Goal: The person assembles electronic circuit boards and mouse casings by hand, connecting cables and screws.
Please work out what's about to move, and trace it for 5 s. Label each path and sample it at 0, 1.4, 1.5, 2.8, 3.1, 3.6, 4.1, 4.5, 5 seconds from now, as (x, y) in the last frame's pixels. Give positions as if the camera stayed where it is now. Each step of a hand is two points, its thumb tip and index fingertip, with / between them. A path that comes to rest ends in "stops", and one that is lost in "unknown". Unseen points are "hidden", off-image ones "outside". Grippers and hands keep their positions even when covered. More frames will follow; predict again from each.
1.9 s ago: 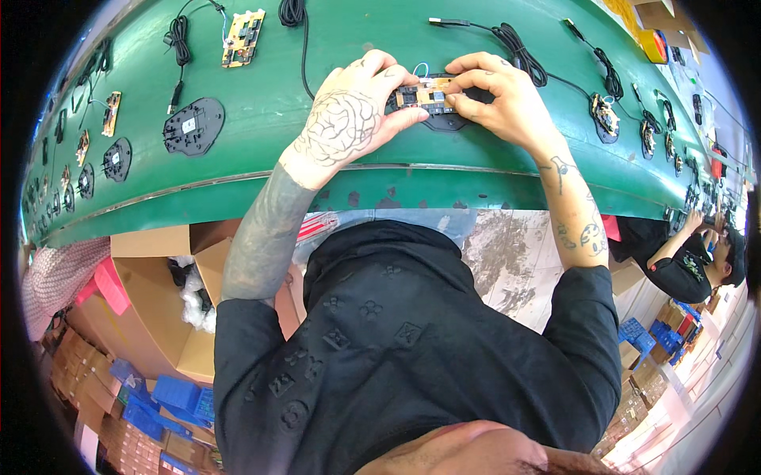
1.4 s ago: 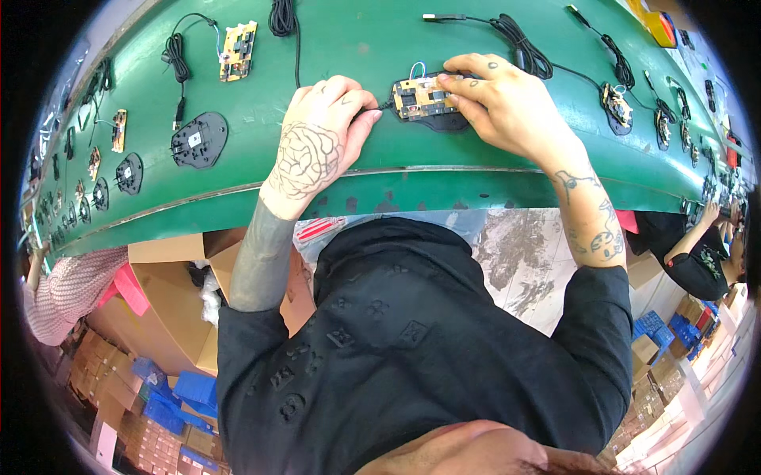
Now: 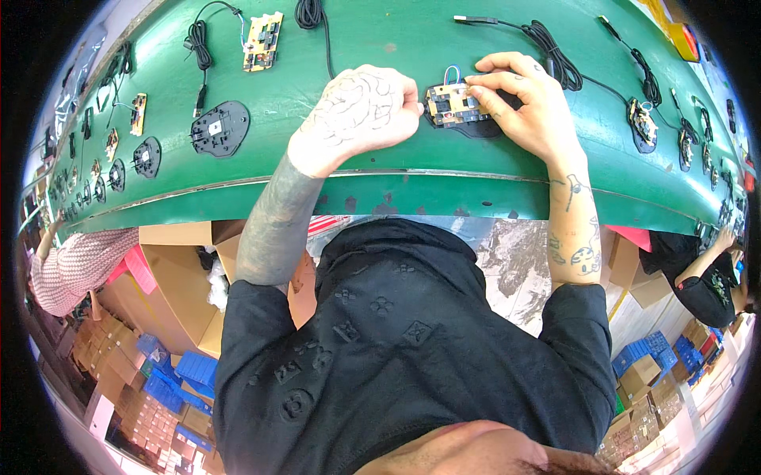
yellow circuit board with cable: (457, 103) (457, 104) (446, 99) (563, 68) stops
black mouse base plate: (476, 122) (468, 123) (462, 113) (573, 90) stops
yellow circuit board with cable: (262, 42) (262, 42) (262, 42) (298, 45) (322, 59) (321, 67) (337, 54) (335, 46) (327, 63)
black mouse base plate: (220, 128) (220, 128) (220, 128) (303, 117) (288, 123) stops
left hand: (417, 104)/(401, 102) (403, 111)/(393, 116) (406, 109)/(396, 114) (311, 137)/(280, 102) (321, 99)/(254, 39) (287, 96)/(278, 92) (296, 107)/(284, 108) (304, 102)/(307, 83) (303, 93)/(319, 75)
right hand: (478, 93)/(474, 79) (463, 91)/(465, 70) (442, 127)/(434, 105) (294, 65)/(283, 21) (339, 53)/(329, 38) (301, 80)/(310, 38) (333, 72)/(333, 24) (334, 57)/(327, 14) (346, 73)/(329, 49)

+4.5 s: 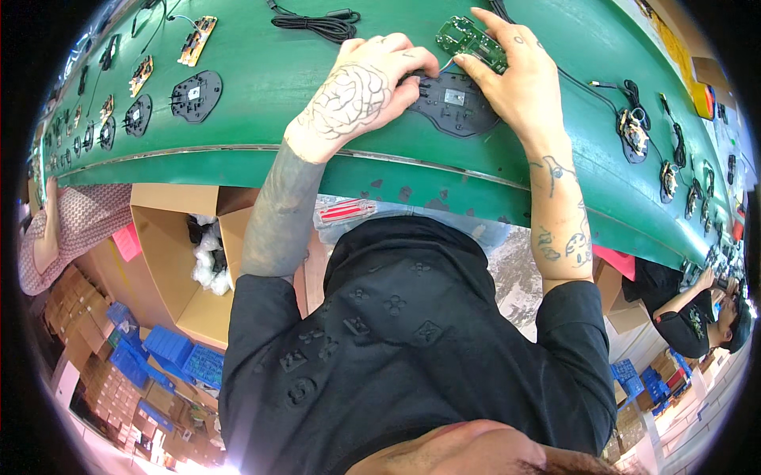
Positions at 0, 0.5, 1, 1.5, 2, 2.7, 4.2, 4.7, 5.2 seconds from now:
yellow circuit board with cable: (471, 45) (461, 60) (442, 88) (436, 93) (448, 89) (444, 88) stops
black mouse base plate: (455, 103) (455, 103) (455, 103) (438, 109) (447, 106) (441, 115) (455, 115) stops
left hand: (415, 85)/(424, 68) (413, 75)/(435, 64) (413, 73)/(438, 60) (412, 87)/(431, 69) (434, 111)/(438, 73) (435, 104)/(436, 68) (443, 116)/(443, 81) (441, 112)/(440, 78) (401, 90)/(405, 81)
right hand: (460, 54)/(471, 12) (486, 78)/(478, 49) (472, 123)/(441, 100) (462, 122)/(445, 101) (482, 135)/(447, 110) (473, 120)/(451, 97) (482, 110)/(488, 99) (480, 105)/(486, 94) (468, 125)/(473, 94)

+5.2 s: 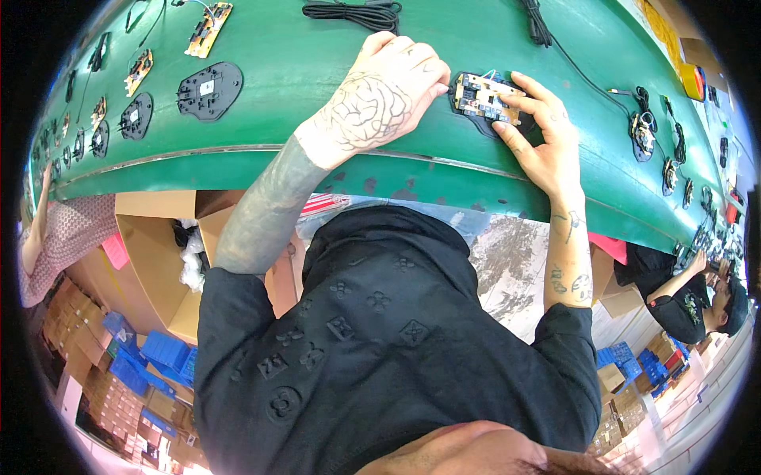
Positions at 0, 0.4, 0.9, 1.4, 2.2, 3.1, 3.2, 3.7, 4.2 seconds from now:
yellow circuit board with cable: (487, 97) (489, 97) (484, 96) (483, 82) (596, 113) stops
black mouse base plate: (493, 118) (493, 118) (488, 119) (479, 94) (599, 133) stops
yellow circuit board with cable: (209, 30) (209, 30) (209, 30) (209, 30) (213, 30) (378, 31) (394, 50) (374, 38) (389, 40)
black mouse base plate: (210, 90) (210, 90) (210, 90) (210, 90) (241, 86) (350, 100) stops
left hand: (435, 88)/(440, 79) (440, 85)/(440, 79) (446, 81)/(435, 68) (424, 5)/outside (250, 99)/(214, 72) (372, 89)/(320, 0) (377, 85)/(350, 19) (303, 83)/(291, 80) (325, 87)/(311, 84)
right hand: (496, 125)/(503, 95) (496, 123)/(503, 99) (473, 124)/(470, 89) (477, 110)/(469, 81) (237, 31)/(233, 1) (420, 50)/(414, 22) (423, 81)/(411, 35) (393, 46)/(385, 26) (404, 53)/(413, 30)

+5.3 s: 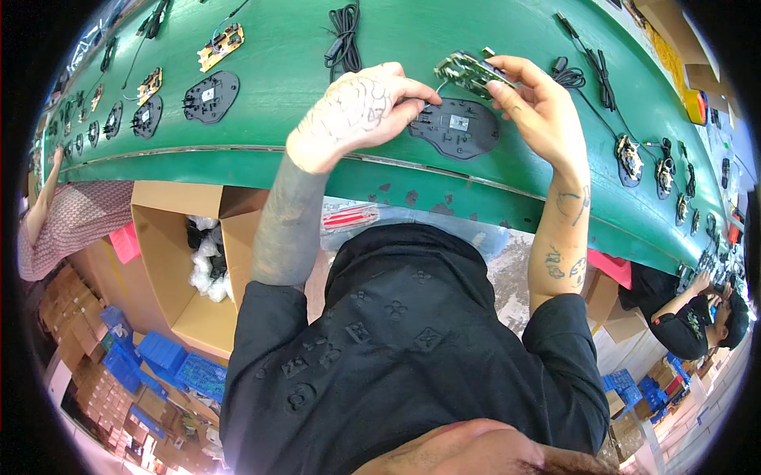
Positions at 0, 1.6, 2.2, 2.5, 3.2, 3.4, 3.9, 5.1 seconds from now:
yellow circuit board with cable: (474, 75) (453, 122) (465, 129) (467, 132) (422, 87) (422, 88) (428, 89) (431, 92)
black mouse base plate: (457, 127) (458, 141) (465, 144) (466, 146) (428, 108) (428, 111) (426, 112) (433, 112)
left hand: (414, 110)/(430, 97) (416, 142)/(435, 104) (441, 170)/(449, 115) (444, 174)/(452, 120) (402, 113)/(405, 73) (404, 112)/(407, 73) (409, 106)/(414, 68) (409, 110)/(415, 80)
right hand: (487, 88)/(486, 65) (489, 156)/(464, 133) (506, 172)/(477, 148) (501, 179)/(476, 157) (462, 127)/(436, 106) (465, 127)/(437, 105) (458, 112)/(449, 81) (456, 105)/(456, 88)

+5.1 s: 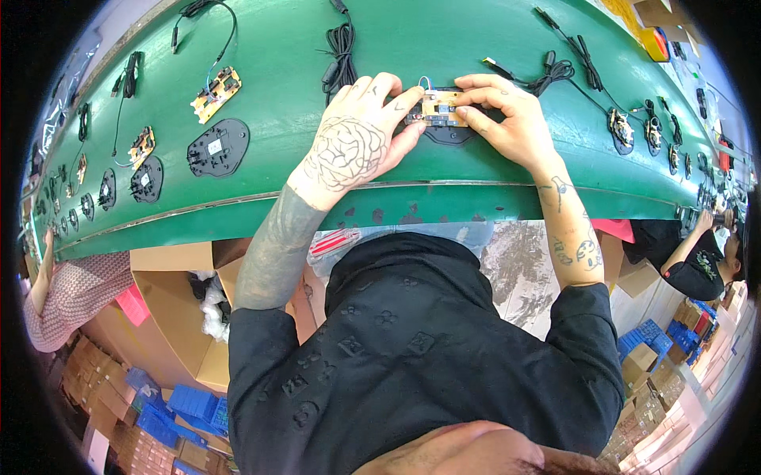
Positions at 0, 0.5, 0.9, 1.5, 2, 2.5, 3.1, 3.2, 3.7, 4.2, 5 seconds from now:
yellow circuit board with cable: (442, 108) (436, 107) (437, 109) (435, 110) (437, 112) (435, 107) (435, 109) (434, 109) (425, 100) (470, 90) (545, 82)
black mouse base plate: (449, 128) (446, 129) (447, 129) (447, 121) (453, 120) (447, 125) (448, 128) (448, 129) (427, 115) hidden hidden
yellow circuit board with cable: (216, 94) (216, 94) (216, 94) (216, 94) (216, 94) (216, 94) (216, 94) (216, 94) (216, 94) (216, 94) (399, 83)
black mouse base plate: (219, 147) (219, 147) (219, 147) (219, 147) (219, 147) (219, 147) (219, 147) (219, 147) (219, 147) (219, 147) (303, 129)
left hand: (417, 126)/(417, 96) (416, 127)/(416, 91) (405, 113)/(403, 91) (402, 110)/(398, 93) (405, 115)/(402, 93) (381, 121)/(382, 110) (386, 116)/(386, 110) (386, 115)/(384, 108) (394, 106)/(388, 98) (235, 164)/(206, 145) (344, 135)/(305, 82)
right hand: (459, 113)/(455, 95) (453, 111)/(454, 100) (443, 98)/(449, 83) (437, 111)/(437, 85) (440, 111)/(446, 83) (442, 125)/(445, 93) (439, 125)/(444, 93) (439, 125)/(444, 93) (418, 128)/(407, 103) (463, 43)/(469, 20) (422, 70)/(437, 53)

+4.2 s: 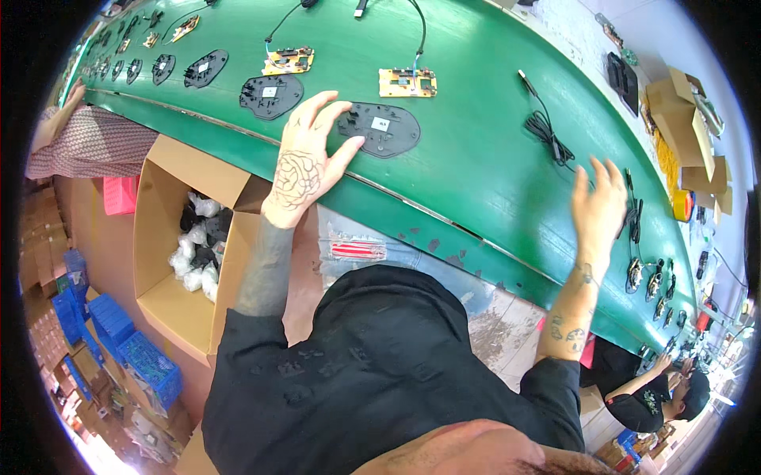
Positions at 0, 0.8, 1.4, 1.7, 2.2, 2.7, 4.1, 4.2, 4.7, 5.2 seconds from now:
yellow circuit board with cable: (567, 204) (613, 223) stops
yellow circuit board with cable: (408, 82) (554, 182) (519, 149) (502, 140) (492, 123) (480, 169) stops
black mouse base plate: (379, 128) (479, 166) (488, 175) (488, 175) (488, 175) (488, 175) (488, 174) (483, 179) stops
left hand: (360, 141)/(350, 106) (478, 185)/(494, 133) (453, 148)/(445, 140) (440, 155)/(430, 149) (445, 156)/(458, 146) (445, 157)/(463, 147) (464, 177)/(467, 146) stops
right hand: (573, 166)/(584, 152) (554, 176)/(565, 169) (507, 149)/(518, 111) (487, 142)/(500, 113) (491, 135)/(494, 102) (489, 182)/(485, 163) (493, 195)/(477, 176) (492, 195)/(475, 174) (491, 190)/(481, 172) (499, 177)/(500, 168)

